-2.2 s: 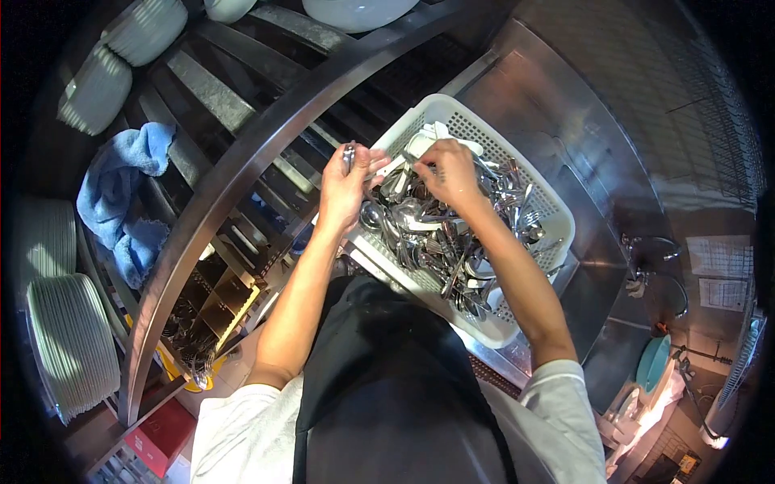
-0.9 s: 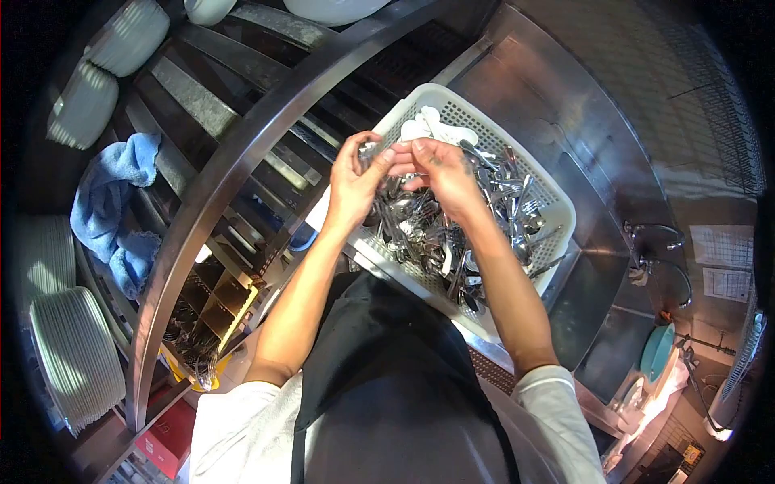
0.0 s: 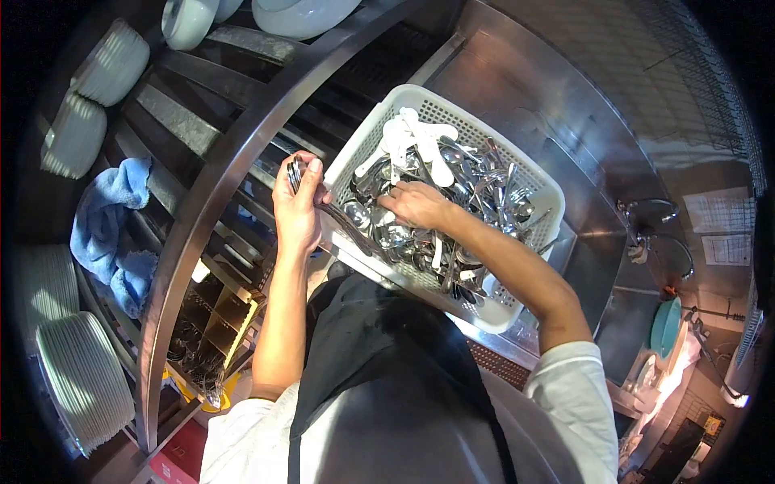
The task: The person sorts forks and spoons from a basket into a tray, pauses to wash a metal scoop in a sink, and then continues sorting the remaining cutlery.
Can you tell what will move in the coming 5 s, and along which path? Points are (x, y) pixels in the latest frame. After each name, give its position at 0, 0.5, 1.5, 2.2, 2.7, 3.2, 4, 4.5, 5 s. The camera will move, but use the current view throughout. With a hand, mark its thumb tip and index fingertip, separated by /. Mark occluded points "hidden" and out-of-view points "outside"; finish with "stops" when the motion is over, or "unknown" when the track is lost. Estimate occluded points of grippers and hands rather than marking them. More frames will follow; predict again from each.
bunch of metal spoons: (331, 211) (359, 201) (325, 216) (321, 225) (299, 231) (324, 203) (367, 192) (412, 222) (385, 221)
left hand: (317, 161)/(315, 159) (353, 153)/(357, 150) (305, 174)/(304, 171) (296, 182)/(296, 179) (274, 189)/(275, 188) (312, 160)/(314, 161) (364, 140)/(366, 144) (383, 152)/(417, 153) (377, 165)/(382, 168)
right hand: (398, 215)/(392, 204) (404, 179)/(406, 171) (400, 206)/(391, 200) (390, 218)/(394, 212) (405, 228)/(401, 205) (401, 183)/(399, 162) (451, 139)/(469, 141) (399, 155)/(412, 137) (517, 233)/(519, 232)

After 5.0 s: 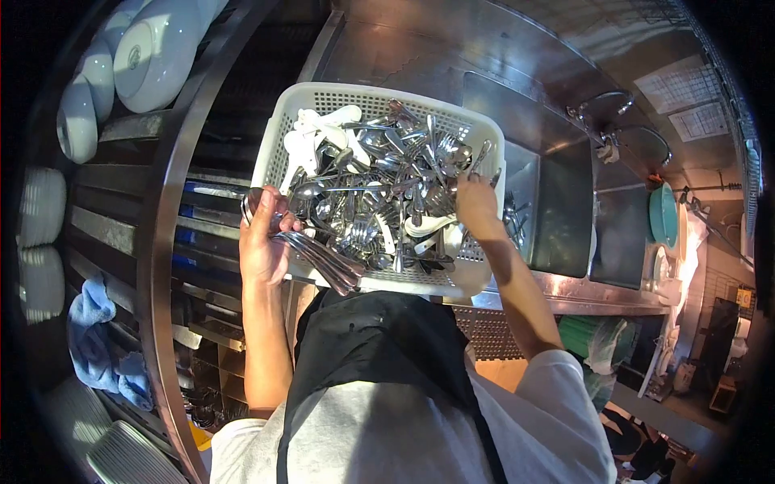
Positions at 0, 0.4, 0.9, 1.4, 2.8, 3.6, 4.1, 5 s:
bunch of metal spoons: (297, 242) (320, 222) (327, 229) (327, 230) (320, 244) (295, 239) (292, 234) (307, 210)
left hand: (263, 194)/(273, 192) (290, 171)/(310, 173) (325, 183)/(323, 177) (314, 183)/(314, 177) (288, 202)/(293, 189) (266, 212)/(267, 185) (262, 208)/(262, 182) (288, 168)/(298, 152)
right hand: (459, 184)/(462, 182) (490, 139)/(479, 127) (428, 185)/(433, 185) (425, 166)/(435, 167) (399, 139)/(393, 129) (394, 159)/(388, 155) (386, 163)/(388, 159) (296, 156)/(293, 136)

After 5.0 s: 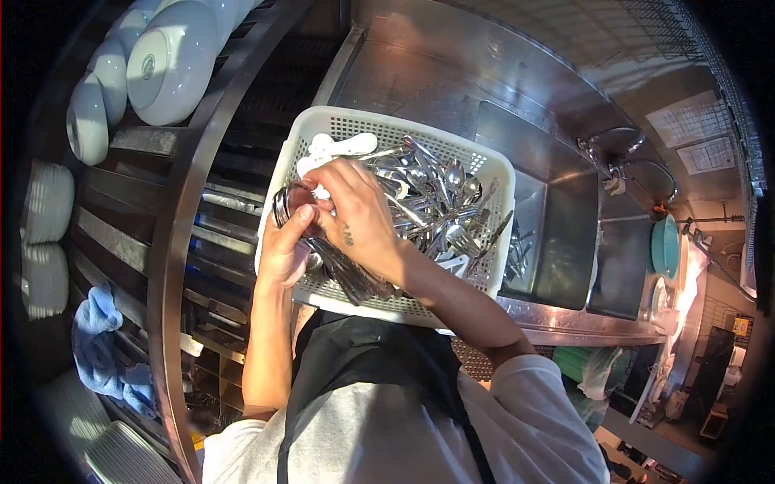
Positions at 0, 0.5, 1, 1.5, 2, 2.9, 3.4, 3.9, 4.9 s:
bunch of metal spoons: (322, 249) (317, 261) (326, 266) (319, 271) (333, 248) (310, 260) (354, 265) (338, 262) (311, 265)
left hand: (306, 209)/(314, 188) (291, 230)/(297, 206) (302, 234)/(307, 209) (293, 242)/(298, 217) (326, 201)/(327, 189) (289, 226)/(292, 202) (356, 225)/(357, 212) (314, 213)/(326, 208) (275, 220)/(285, 206)
right hand: (314, 197)/(312, 178) (445, 173)/(456, 164) (439, 175)/(460, 176) (454, 156)/(462, 152) (334, 187)/(324, 161) (430, 166)/(423, 156) (381, 229)/(376, 218) (450, 167)/(445, 160) (467, 209)/(463, 206)

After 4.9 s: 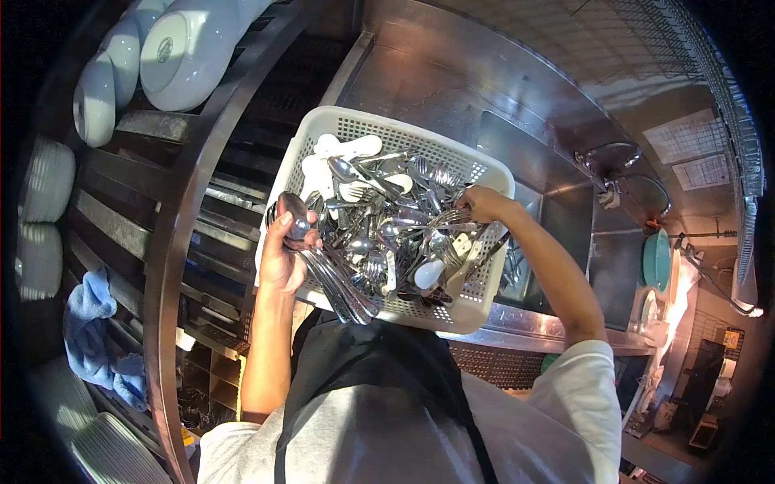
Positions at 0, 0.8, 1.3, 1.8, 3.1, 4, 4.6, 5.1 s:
bunch of metal spoons: (316, 260) (349, 234) (346, 245) (330, 247) (232, 470) hidden hidden hidden
left hand: (284, 214)/(294, 200) (327, 185)/(346, 168) (344, 209)/(346, 195) (318, 210)/(325, 195) (224, 464)/(214, 468) (180, 426)/(174, 424) (182, 424)/(175, 421) (183, 413)/(173, 411)
right hand: (467, 215)/(463, 212) (409, 163)/(406, 151) (446, 160)/(452, 165) (454, 134)/(451, 131) (250, 457)/(227, 444) (213, 411)/(187, 393) (219, 411)/(208, 407) (222, 409)/(216, 409)

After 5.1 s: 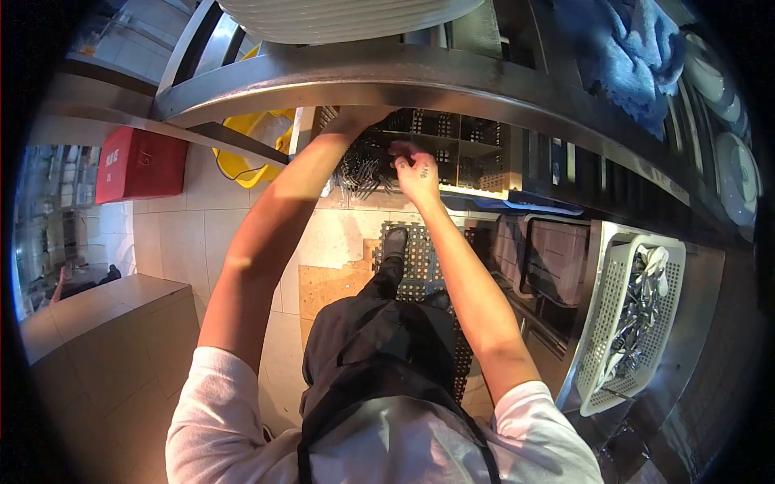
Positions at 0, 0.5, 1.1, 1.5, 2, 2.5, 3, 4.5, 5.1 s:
bunch of metal spoons: hidden hidden hidden (382, 103) (402, 99) (396, 93) (385, 95) (392, 107) (386, 98)
left hand: (409, 92)/(403, 73) (422, 105)/(415, 87) (400, 102)/(396, 83) (382, 128)/(369, 88) (389, 126)/(378, 94) (383, 132)/(359, 88) (388, 117)/(370, 70) (396, 78)/(392, 64) (371, 64)/(377, 66)
right hand: (402, 156)/(394, 145) (379, 123)/(403, 125) (380, 113)/(416, 88) (378, 121)/(400, 81) (397, 124)/(405, 109) (373, 128)/(391, 80) (377, 123)/(399, 74) (396, 128)/(409, 109) (384, 89)/(418, 62)

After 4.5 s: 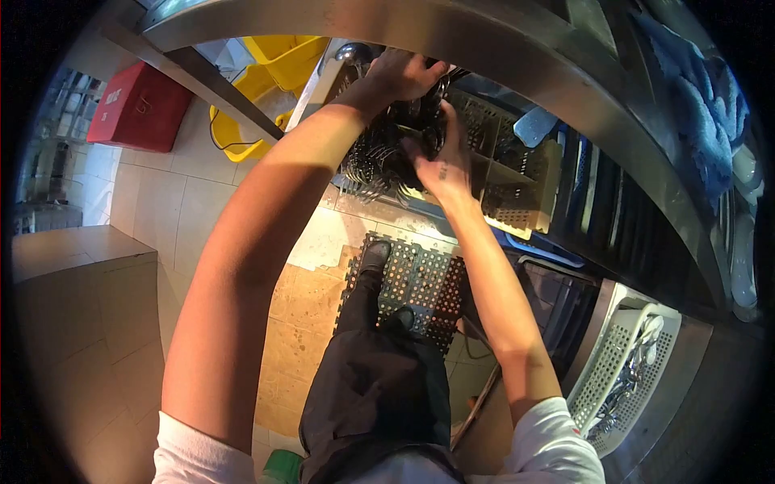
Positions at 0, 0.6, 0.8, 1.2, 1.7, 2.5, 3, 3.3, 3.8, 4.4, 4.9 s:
bunch of metal spoons: (424, 102) (419, 89) (412, 93) stops
left hand: (437, 69)/(436, 54) (417, 42)/(420, 50) (431, 54)/(429, 48) (433, 49)/(418, 42) (342, 119)/(318, 100) (357, 230)/(336, 204) (253, 254)/(248, 240) (296, 243)/(291, 225) (331, 255)/(329, 239) (497, 308)/(499, 298) (610, 408)/(612, 398)
right hand: (426, 124)/(448, 106) (424, 74)/(469, 58) (409, 76)/(451, 57) (425, 72)/(454, 54) (493, 218)/(500, 203) (430, 171)/(457, 158) (458, 90)/(465, 81) (429, 93)/(434, 124) (445, 167)/(433, 174) (625, 425)/(625, 418) (616, 399)/(619, 396)

